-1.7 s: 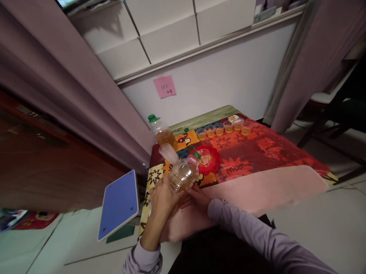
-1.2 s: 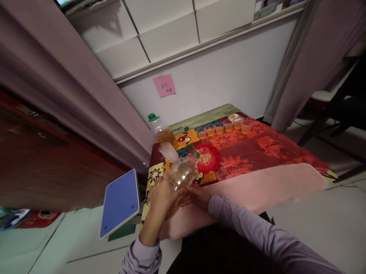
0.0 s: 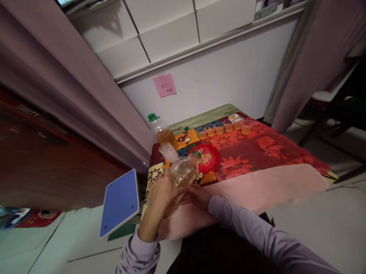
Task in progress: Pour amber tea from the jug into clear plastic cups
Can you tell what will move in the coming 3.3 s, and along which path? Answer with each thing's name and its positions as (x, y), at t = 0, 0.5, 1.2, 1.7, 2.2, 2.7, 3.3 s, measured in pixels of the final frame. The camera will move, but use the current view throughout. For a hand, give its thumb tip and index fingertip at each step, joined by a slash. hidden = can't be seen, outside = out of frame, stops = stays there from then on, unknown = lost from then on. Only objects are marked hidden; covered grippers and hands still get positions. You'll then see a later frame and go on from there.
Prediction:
right hand: (187, 187)/(182, 192) (187, 186)/(181, 190) (187, 186)/(181, 191) (187, 186)/(180, 191) (188, 186)/(180, 190) (187, 186)/(181, 191) (188, 188)/(183, 182)

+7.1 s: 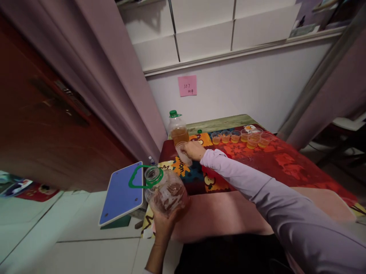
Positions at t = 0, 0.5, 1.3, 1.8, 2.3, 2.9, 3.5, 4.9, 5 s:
open clear jug with green handle: (167, 193) (167, 193) (166, 192) (166, 193) (166, 192) (168, 187) (184, 174) (182, 180) (179, 184)
clear plastic cup: (182, 149) (182, 147) (217, 160) stops
left hand: (178, 204)/(157, 192) (177, 204)/(156, 192) (179, 204)/(158, 192) (178, 203)/(157, 192) (178, 204)/(158, 193) (177, 201)/(159, 188) (190, 192)/(171, 173) (154, 194)/(169, 184) (149, 196)/(169, 184)
right hand: (183, 151)/(183, 153) (181, 148)/(182, 148) (221, 162)/(219, 164) (220, 161)/(217, 152) (215, 161)/(217, 151) (185, 199)/(186, 182) (188, 202)/(187, 181) (190, 191)/(187, 177) (188, 191)/(185, 177)

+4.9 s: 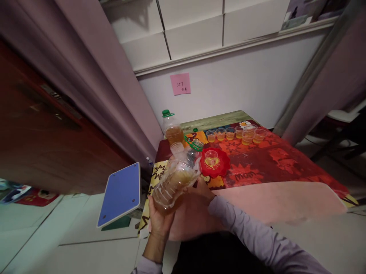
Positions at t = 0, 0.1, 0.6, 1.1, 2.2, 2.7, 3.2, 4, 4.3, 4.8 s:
open clear jug with green handle: (176, 180) (173, 184) (170, 189) (174, 186) (177, 182) (177, 180) stops
left hand: (149, 195)/(163, 184) (143, 198)/(164, 184) (144, 200)/(155, 190) (149, 194)/(159, 189) (156, 183)/(161, 181) (157, 181)/(161, 178) (158, 179)/(162, 177) stops
right hand: (182, 191)/(181, 177) (180, 191)/(179, 177) (192, 188)/(184, 170) (195, 179)/(189, 173) (199, 173)/(192, 172) stops

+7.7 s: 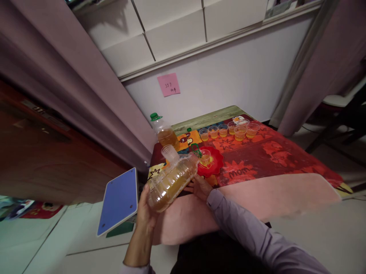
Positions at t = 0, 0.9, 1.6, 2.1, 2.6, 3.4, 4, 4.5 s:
open clear jug with green handle: (172, 183) (171, 183) (170, 185) hidden hidden hidden (169, 188) (166, 190)
clear plastic cup: (206, 158) (206, 158) (206, 158) (206, 158) (205, 158) (213, 141) (229, 135) (228, 135)
left hand: (150, 183)/(156, 179) (150, 186)/(155, 182) (157, 195)/(148, 187) unknown
right hand: (192, 173)/(187, 172) (192, 174)/(187, 173) (184, 186)/(183, 171) (176, 175)/(175, 166) (191, 152)/(193, 144) (209, 142)/(214, 128) (225, 137)/(228, 126) (204, 136)/(204, 131)

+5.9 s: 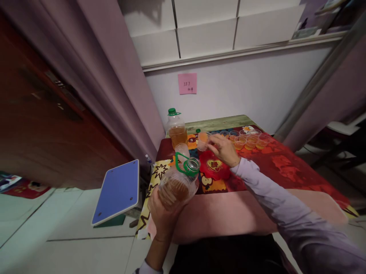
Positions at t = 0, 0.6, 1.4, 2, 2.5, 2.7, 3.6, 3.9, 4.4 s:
open clear jug with green handle: (177, 188) (176, 180) (182, 175) (183, 179) (185, 177) (185, 176) (186, 175) stops
clear plastic cup: (203, 141) (215, 162) stops
left hand: (185, 199)/(157, 186) (185, 197)/(156, 182) (187, 190)/(169, 172) (189, 186)/(175, 168) (191, 184)/(179, 167) (191, 183)/(180, 167) (194, 182)/(181, 165) stops
right hand: (206, 145)/(204, 146) (217, 164)/(215, 157) (187, 194)/(182, 184) (192, 190)/(182, 186) (191, 186)/(183, 185) (191, 184)/(183, 185) (192, 182)/(183, 185) stops

